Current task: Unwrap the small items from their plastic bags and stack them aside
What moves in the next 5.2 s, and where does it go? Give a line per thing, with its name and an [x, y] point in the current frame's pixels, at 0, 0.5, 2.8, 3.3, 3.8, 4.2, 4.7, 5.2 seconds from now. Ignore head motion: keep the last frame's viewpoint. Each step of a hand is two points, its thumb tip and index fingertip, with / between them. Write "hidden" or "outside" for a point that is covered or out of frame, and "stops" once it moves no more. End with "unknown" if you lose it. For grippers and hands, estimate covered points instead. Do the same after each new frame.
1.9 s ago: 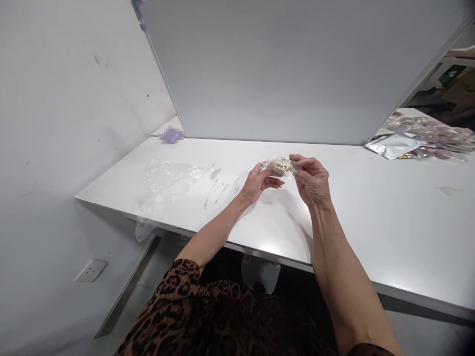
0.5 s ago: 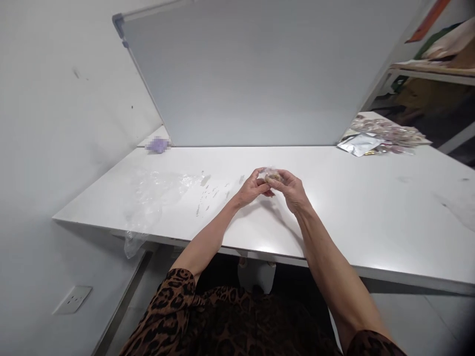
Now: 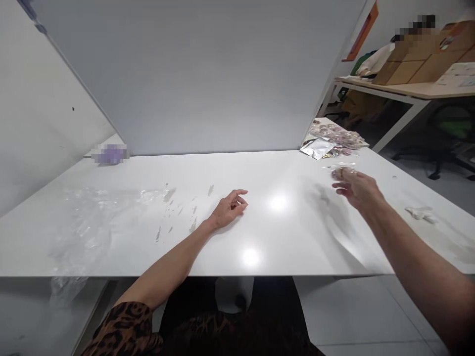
flat purple packet: [111, 155] [111, 155] [127, 131] [246, 197] [245, 190] [237, 184] [229, 179] [231, 187]
clear plastic wrap: hidden hidden [127, 128] [247, 181] [244, 174] [238, 166] [222, 167] [231, 179]
left hand: [247, 204]/[247, 194] [246, 205]/[247, 196] [132, 148]/[127, 149] [244, 214]/[242, 204] [232, 177]/[232, 175] [219, 176]/[229, 173] [208, 178]/[216, 174] [214, 177]/[221, 172]
right hand: [331, 169]/[334, 175] [317, 133]/[323, 137] [252, 258]/[244, 245] [249, 183]/[250, 179] [248, 176]/[247, 175] [258, 170]/[257, 170] [237, 195]/[240, 193] [240, 189]/[240, 188]

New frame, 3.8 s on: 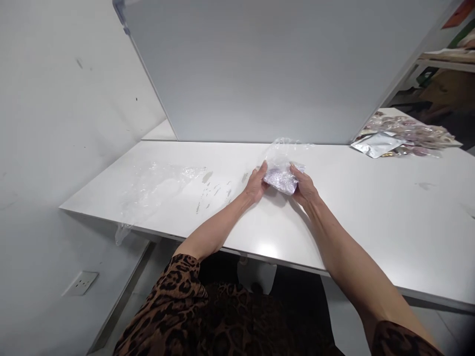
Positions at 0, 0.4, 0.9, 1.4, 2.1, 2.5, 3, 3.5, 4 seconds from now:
flat purple packet: [281, 180] [272, 173] [264, 168] [267, 175] [282, 178] [289, 175] [288, 183] [287, 185] [295, 173]
clear plastic wrap: [282, 163] [276, 155] [260, 154] [268, 166] [270, 183] [272, 182] [268, 189] [265, 189] [265, 182]
left hand: [270, 165]/[268, 164] [255, 163]/[265, 161] [243, 165]/[252, 161] [250, 164]/[257, 160] [265, 179]/[256, 176] [255, 174]/[256, 168] [254, 162]/[273, 163] [244, 158]/[262, 157] [239, 156]/[257, 154]
right hand: [288, 164]/[286, 165] [300, 160]/[297, 161] [274, 181]/[276, 181] [278, 176]/[277, 176] [283, 170]/[285, 165] [288, 175]/[292, 169] [284, 171]/[282, 171] [290, 174]/[297, 162] [290, 178]/[304, 161]

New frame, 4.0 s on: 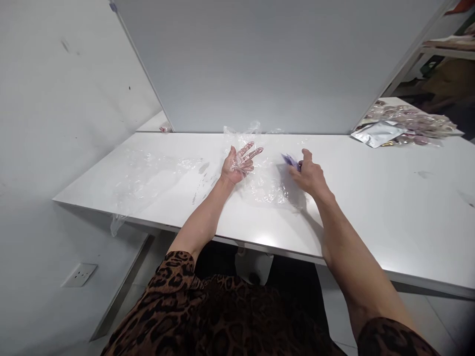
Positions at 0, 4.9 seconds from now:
clear plastic wrap: [261, 172] [84, 164]
left hand: [235, 144]/[253, 142] [174, 137]/[169, 134]

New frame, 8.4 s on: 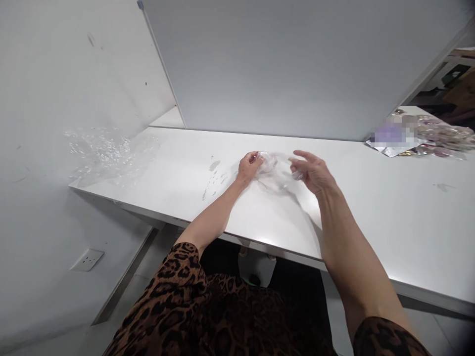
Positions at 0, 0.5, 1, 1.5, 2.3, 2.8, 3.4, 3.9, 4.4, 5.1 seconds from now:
small red card box: [270, 165] [265, 154] [273, 161] [276, 158] [265, 154] [278, 175] [272, 160] [271, 167] [267, 166] [280, 174]
clear plastic wrap: [276, 168] [278, 157] [279, 158] [276, 156] [268, 151] [284, 165] [272, 144] [271, 151] [261, 151] [279, 161]
left hand: [263, 159]/[261, 155] [260, 153]/[261, 154] [270, 159]/[263, 159] [275, 163]/[266, 161] [259, 155]/[255, 152] [272, 171]/[272, 166] [272, 163]/[265, 157] [259, 155]/[261, 157] [242, 148]/[262, 152] [276, 161]/[281, 161]
right hand: [289, 161]/[293, 153] [306, 155]/[316, 153] [279, 164]/[284, 167] [277, 163]/[283, 163] [282, 160]/[285, 164] [315, 147]/[320, 154] [290, 156]/[291, 159] [282, 159]/[290, 164] [283, 157]/[288, 150] [293, 157]/[303, 149]

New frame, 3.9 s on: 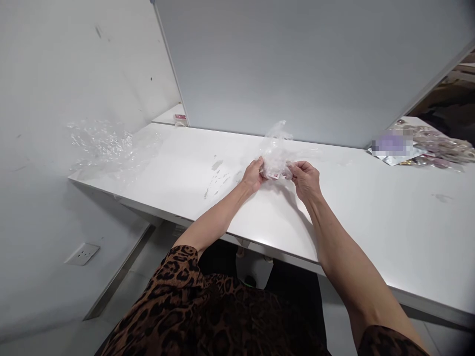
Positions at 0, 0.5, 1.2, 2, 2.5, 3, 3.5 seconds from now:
small red card box: [275, 169] [272, 168] [284, 176] [275, 173] [270, 175] [271, 176] [279, 180]
clear plastic wrap: [276, 153] [266, 153] [284, 163] [273, 162] [271, 165] [275, 171] [276, 173]
left hand: [264, 156]/[266, 159] [248, 149]/[267, 154] [282, 163]/[285, 164] [262, 159]/[279, 162] [257, 153]/[277, 158] [260, 162]/[270, 163] [260, 161]/[263, 166]
right hand: [288, 162]/[295, 167] [289, 159]/[293, 153] [299, 160]/[309, 152] [287, 168]/[287, 163] [279, 174]/[274, 168] unknown

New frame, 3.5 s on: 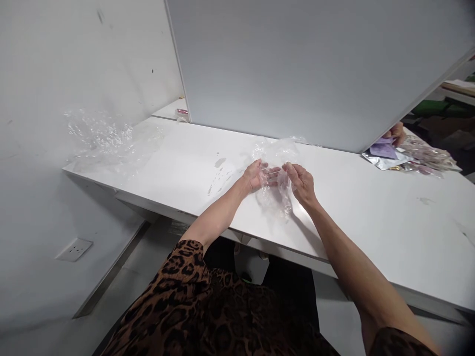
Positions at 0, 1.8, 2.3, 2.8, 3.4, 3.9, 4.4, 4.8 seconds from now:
small red card box: [281, 179] [295, 180] [297, 174] [310, 176] [305, 189] [364, 183] [374, 207] [413, 195]
left hand: [263, 161]/[266, 165] [258, 159]/[265, 157] [258, 162]/[265, 160] [256, 160]/[252, 162] [262, 159]/[260, 164] [254, 157]/[254, 162] [252, 155]/[252, 160] [255, 154]/[256, 161]
right hand: [289, 164]/[282, 174] [289, 183]/[293, 176] [297, 178]/[298, 171] [309, 173]/[312, 178] [304, 194]/[301, 186] [361, 180]/[359, 185] [365, 208]/[379, 215] [398, 187]/[409, 196]

